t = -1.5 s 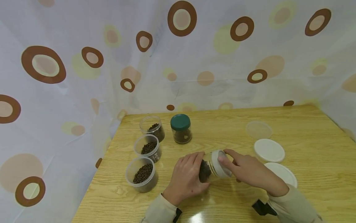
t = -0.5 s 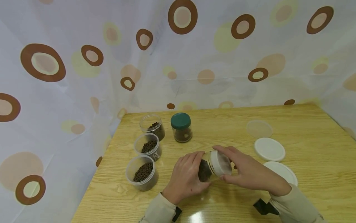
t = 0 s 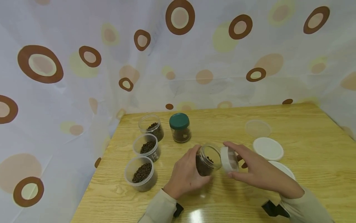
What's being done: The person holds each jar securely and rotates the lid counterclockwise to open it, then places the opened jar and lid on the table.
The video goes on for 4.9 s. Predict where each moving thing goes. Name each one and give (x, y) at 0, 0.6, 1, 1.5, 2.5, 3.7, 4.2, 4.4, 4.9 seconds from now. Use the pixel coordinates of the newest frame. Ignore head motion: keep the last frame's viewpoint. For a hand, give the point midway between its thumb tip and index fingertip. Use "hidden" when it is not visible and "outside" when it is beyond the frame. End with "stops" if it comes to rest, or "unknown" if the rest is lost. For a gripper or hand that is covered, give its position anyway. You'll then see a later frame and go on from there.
narrow glass jar of beans: (207, 160) (196, 152) (182, 143) (177, 139) (169, 135) (167, 137) stops
grey jar lid: (229, 160) (231, 165) (230, 167) (230, 167) (229, 170) (236, 143) (239, 141) stops
left hand: (210, 158) (200, 149) (186, 141) (179, 136) (170, 132) (213, 157) (214, 161) (215, 162) (215, 164)
right hand: (226, 155) (228, 160) (226, 162) (227, 162) (226, 165) (236, 141) (240, 138) stops

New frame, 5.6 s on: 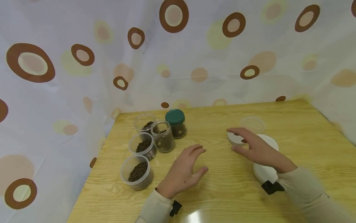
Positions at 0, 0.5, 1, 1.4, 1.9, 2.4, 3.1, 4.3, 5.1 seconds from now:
wide glass jar of beans: (179, 130) (179, 130) (179, 130) (179, 130) (181, 131) (181, 131) (180, 128) (200, 135) (198, 162)
green jar lid: (175, 116) (175, 116) (175, 116) (175, 116) (181, 116) (180, 115) (181, 113) (190, 116) (202, 152)
left hand: (210, 156) (207, 152) (197, 137) (187, 113) (185, 115) (184, 116) (185, 113) (193, 115) (207, 150)
right hand: (231, 138) (221, 155) (219, 157) (220, 159) (221, 162) (222, 164) (223, 164) (224, 164) (223, 156)

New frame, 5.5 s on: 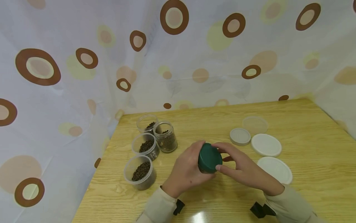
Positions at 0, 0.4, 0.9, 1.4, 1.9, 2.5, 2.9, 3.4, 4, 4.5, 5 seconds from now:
green jar lid: (210, 158) (213, 159) (218, 155) (218, 159) (220, 161) (221, 161) (219, 162) stops
left hand: (214, 155) (215, 155) (212, 158) (212, 161) (214, 162) (214, 164) (213, 163) stops

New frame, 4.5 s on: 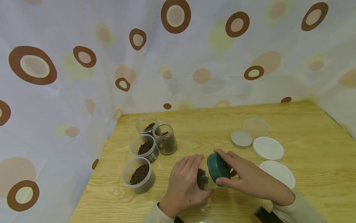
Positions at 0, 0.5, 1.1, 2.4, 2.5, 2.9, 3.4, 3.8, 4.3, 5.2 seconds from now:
wide glass jar of beans: (204, 175) (205, 174) (203, 172) (201, 174) (200, 174) (199, 173) stops
green jar lid: (219, 168) (219, 168) (218, 165) (217, 168) (216, 167) (213, 165) stops
right hand: (217, 161) (216, 162) (220, 155) (215, 162) (215, 162) (216, 153) (214, 158) (213, 161) stops

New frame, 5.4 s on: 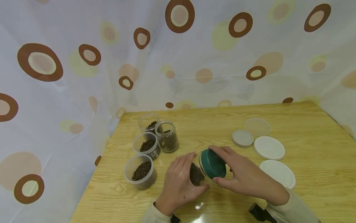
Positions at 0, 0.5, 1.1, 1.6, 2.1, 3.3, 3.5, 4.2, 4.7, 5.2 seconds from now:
wide glass jar of beans: (197, 172) (198, 171) (200, 172) (199, 174) (201, 172) (192, 164) (191, 162) (183, 158) (175, 156) (170, 153)
green jar lid: (213, 164) (214, 163) (216, 165) (215, 167) (217, 163) (224, 159) (224, 159) (226, 160) (225, 161) (227, 162)
left hand: (206, 166) (207, 166) (208, 167) (208, 168) (208, 167) (197, 160) (194, 158) (187, 154) (179, 151) (173, 148)
right hand: (212, 160) (212, 158) (214, 154) (212, 163) (216, 159) (222, 156) stops

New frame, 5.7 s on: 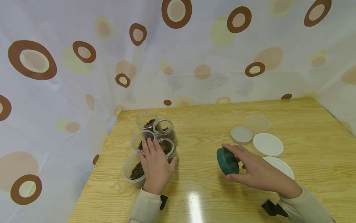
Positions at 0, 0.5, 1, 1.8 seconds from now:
green jar lid: (228, 161) (238, 153) (241, 152) (241, 156)
left hand: (170, 146) (177, 145) (173, 146) (178, 147)
right hand: (224, 157) (235, 149) (241, 150) (242, 157)

